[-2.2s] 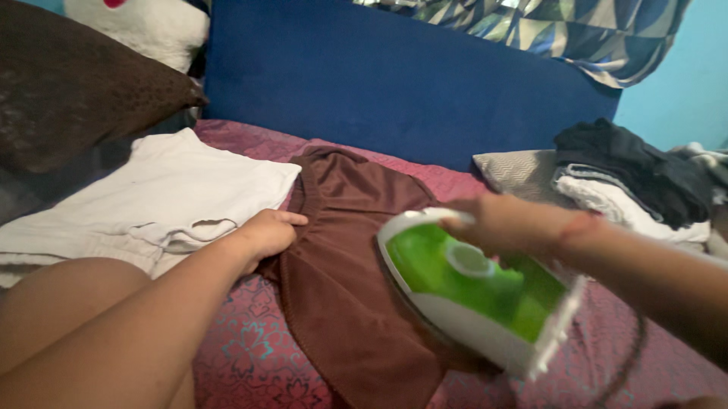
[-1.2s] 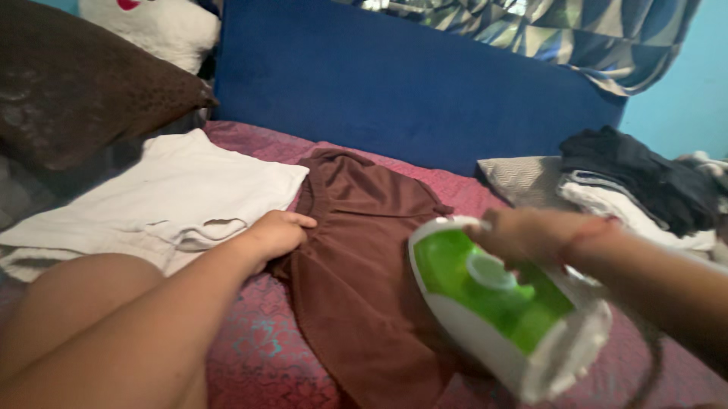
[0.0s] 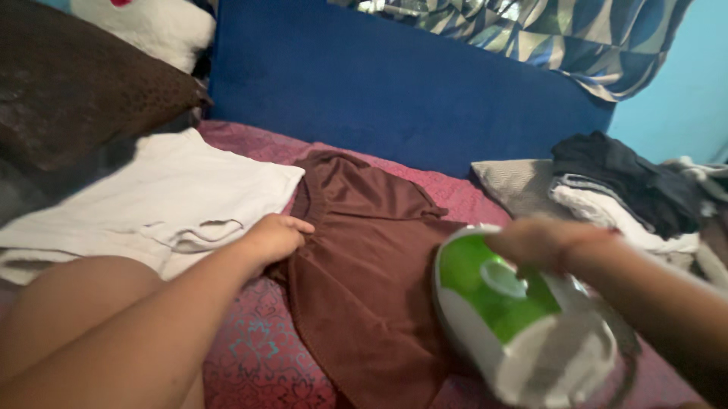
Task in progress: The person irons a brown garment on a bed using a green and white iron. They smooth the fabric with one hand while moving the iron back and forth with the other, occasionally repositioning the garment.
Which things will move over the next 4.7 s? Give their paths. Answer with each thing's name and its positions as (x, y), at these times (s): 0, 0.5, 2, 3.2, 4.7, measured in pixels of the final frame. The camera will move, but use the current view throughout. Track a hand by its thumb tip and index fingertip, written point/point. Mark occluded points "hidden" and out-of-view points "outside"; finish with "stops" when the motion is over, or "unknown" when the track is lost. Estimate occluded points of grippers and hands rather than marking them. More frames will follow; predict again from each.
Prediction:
green and white iron: (519, 309) (507, 286) (486, 266) (464, 267) (464, 305)
brown shorts: (370, 278) (370, 281) (369, 280) (363, 280) (345, 288)
right hand: (488, 238)/(504, 259) (487, 223)/(498, 238) (451, 222)/(475, 229) (424, 211)/(447, 232) (413, 248)/(426, 239)

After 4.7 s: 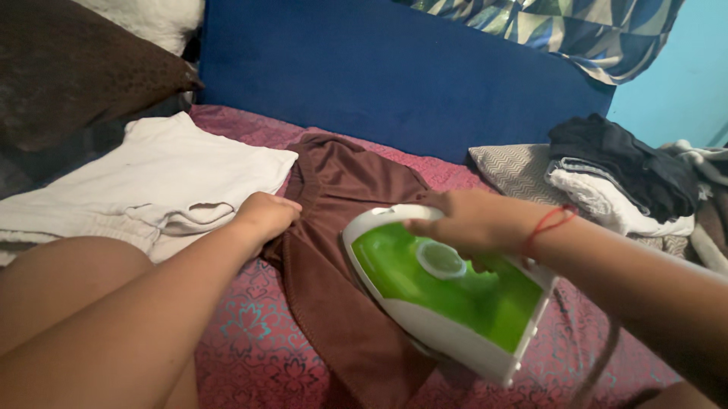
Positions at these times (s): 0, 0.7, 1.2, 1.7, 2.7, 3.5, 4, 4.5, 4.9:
green and white iron: (455, 286) (416, 258) (420, 270) (418, 259) (407, 255) (442, 265) (453, 273) (457, 276) (437, 248)
brown shorts: (338, 273) (324, 278) (325, 291) (323, 288) (319, 283) (334, 267) (335, 262) stops
left hand: (293, 214)/(301, 211) (291, 212)/(294, 211) (285, 218)/(295, 211) (277, 223)/(295, 212) (281, 216)/(294, 209) stops
right hand: (404, 228)/(417, 221) (374, 201)/(395, 210) (378, 225)/(375, 210) (377, 211)/(378, 205) (367, 202)/(418, 210) (403, 208)/(439, 216) (405, 205)/(434, 219) (416, 203)/(453, 224) (389, 180)/(436, 209)

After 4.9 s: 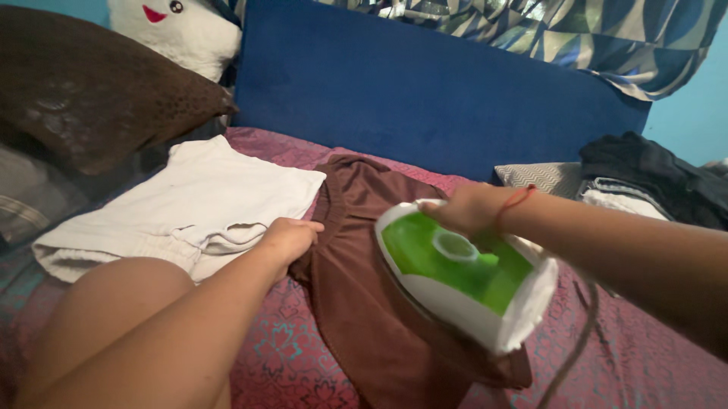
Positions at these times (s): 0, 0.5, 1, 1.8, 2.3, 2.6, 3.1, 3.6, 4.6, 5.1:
green and white iron: (466, 273) (535, 331) (481, 273) (521, 307) (526, 299) (577, 343) (543, 306) (543, 303) (503, 272) (532, 330)
brown shorts: (366, 284) (387, 284) (379, 283) (384, 286) (390, 284) (392, 282) (389, 283) (390, 282) (384, 285) (383, 285)
right hand: (417, 204)/(464, 233) (477, 242)/(535, 290) (434, 199)/(467, 228) (476, 223)/(505, 250) (481, 215)/(506, 241) (531, 252)/(573, 297) (529, 264)/(506, 226) (495, 223)/(531, 250) (458, 208)/(489, 235) (479, 249)/(526, 284)

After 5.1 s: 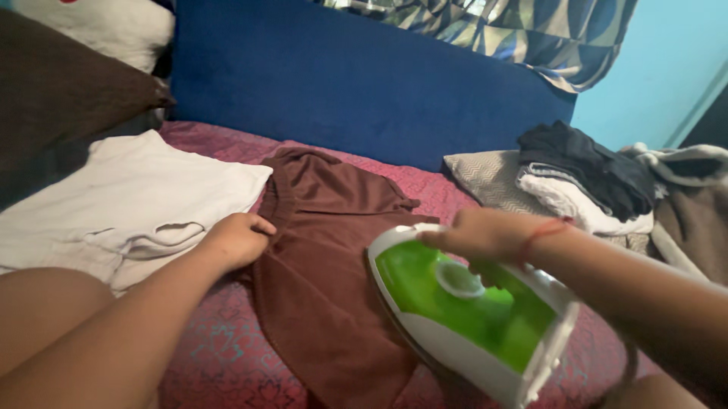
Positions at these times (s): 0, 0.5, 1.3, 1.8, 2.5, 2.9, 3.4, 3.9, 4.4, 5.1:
green and white iron: (471, 309) (414, 252) (408, 278) (397, 262) (377, 259) (389, 277) (402, 284) (413, 285) (537, 288) (527, 209)
brown shorts: (336, 277) (326, 279) (310, 281) (304, 285) (300, 290) (297, 295) (298, 299) (300, 294) (343, 274) (352, 272)
left hand: (262, 241)/(272, 233) (269, 242)/(275, 232) (271, 242)/(270, 225) (267, 223)/(267, 225) (257, 230)/(268, 226) (256, 238)/(267, 223) (248, 239)/(266, 221) stops
right hand: (422, 235)/(466, 266) (370, 191)/(399, 216) (361, 202)/(400, 231) (347, 199)/(396, 226) (326, 191)/(372, 222) (343, 217)/(400, 242) (354, 236)/(381, 240) (366, 245)/(396, 242) (506, 231)/(530, 251) (531, 229)/(534, 223)

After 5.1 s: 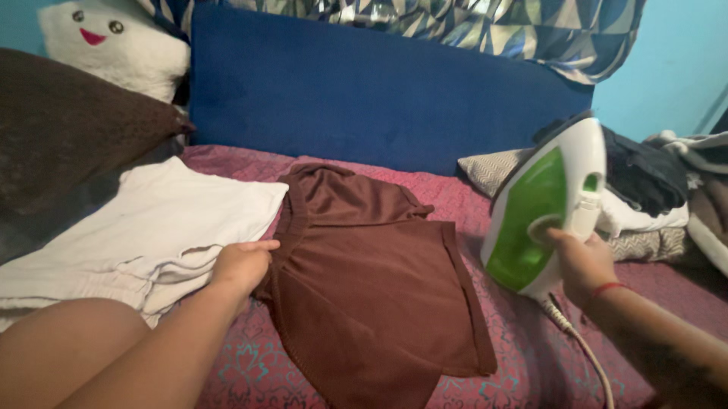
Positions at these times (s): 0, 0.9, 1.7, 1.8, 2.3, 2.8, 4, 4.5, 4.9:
green and white iron: (544, 209) (545, 210) (540, 208) (540, 208) (540, 208) (540, 208) (538, 206) (432, 307) (481, 322)
brown shorts: (370, 284) (372, 285) (371, 284) (374, 283) (367, 282) (371, 269) (373, 267) (331, 237) (350, 255)
left hand: (266, 260)/(279, 245) (269, 262)/(285, 244) (272, 260)/(286, 246) (274, 259)/(289, 246) (270, 254)/(285, 246) (296, 275)/(292, 256) (285, 265)/(293, 257) (278, 252)/(283, 250) (280, 264)/(263, 244)
right hand: (550, 229)/(553, 222) (545, 244)/(551, 234) (387, 398)/(351, 357) (390, 393)/(353, 355) (407, 366)/(398, 346) (443, 300)/(456, 293) (568, 209)/(564, 220) (401, 269)/(397, 252) (448, 292)/(440, 270)

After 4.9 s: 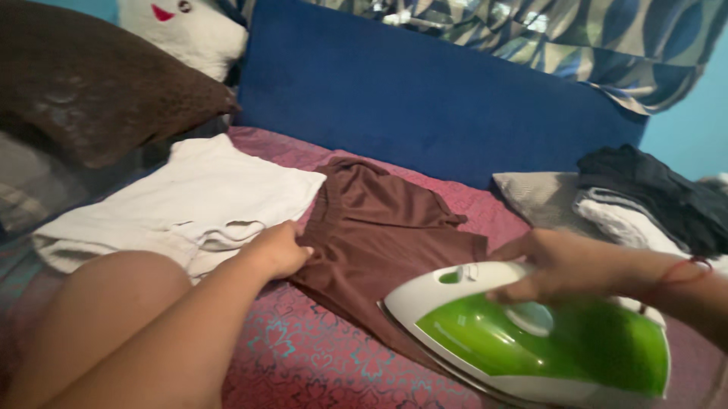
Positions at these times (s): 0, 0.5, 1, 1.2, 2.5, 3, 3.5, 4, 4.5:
green and white iron: (529, 335) (474, 320) (469, 317) (508, 336) (563, 358) (444, 295) (532, 330) (466, 298) (511, 317)
brown shorts: (381, 253) (377, 238) (372, 240) (381, 251) (388, 256) (369, 221) (374, 255) (360, 230) (370, 248)
left hand: (314, 250)/(299, 228) (317, 251)/(303, 230) (304, 249)/(299, 239) (298, 246)/(285, 229) (299, 248)/(298, 242) (298, 249)/(300, 247) (296, 243)/(294, 247) (299, 248)/(296, 246) (302, 247)/(293, 245)
right hand: (487, 303)/(478, 281) (434, 287)/(423, 261) (421, 278)/(415, 270) (461, 297)/(455, 282) (513, 315)/(503, 297) (396, 249)/(415, 245) (474, 281)/(477, 261) (407, 251)/(415, 240) (458, 266)/(455, 244)

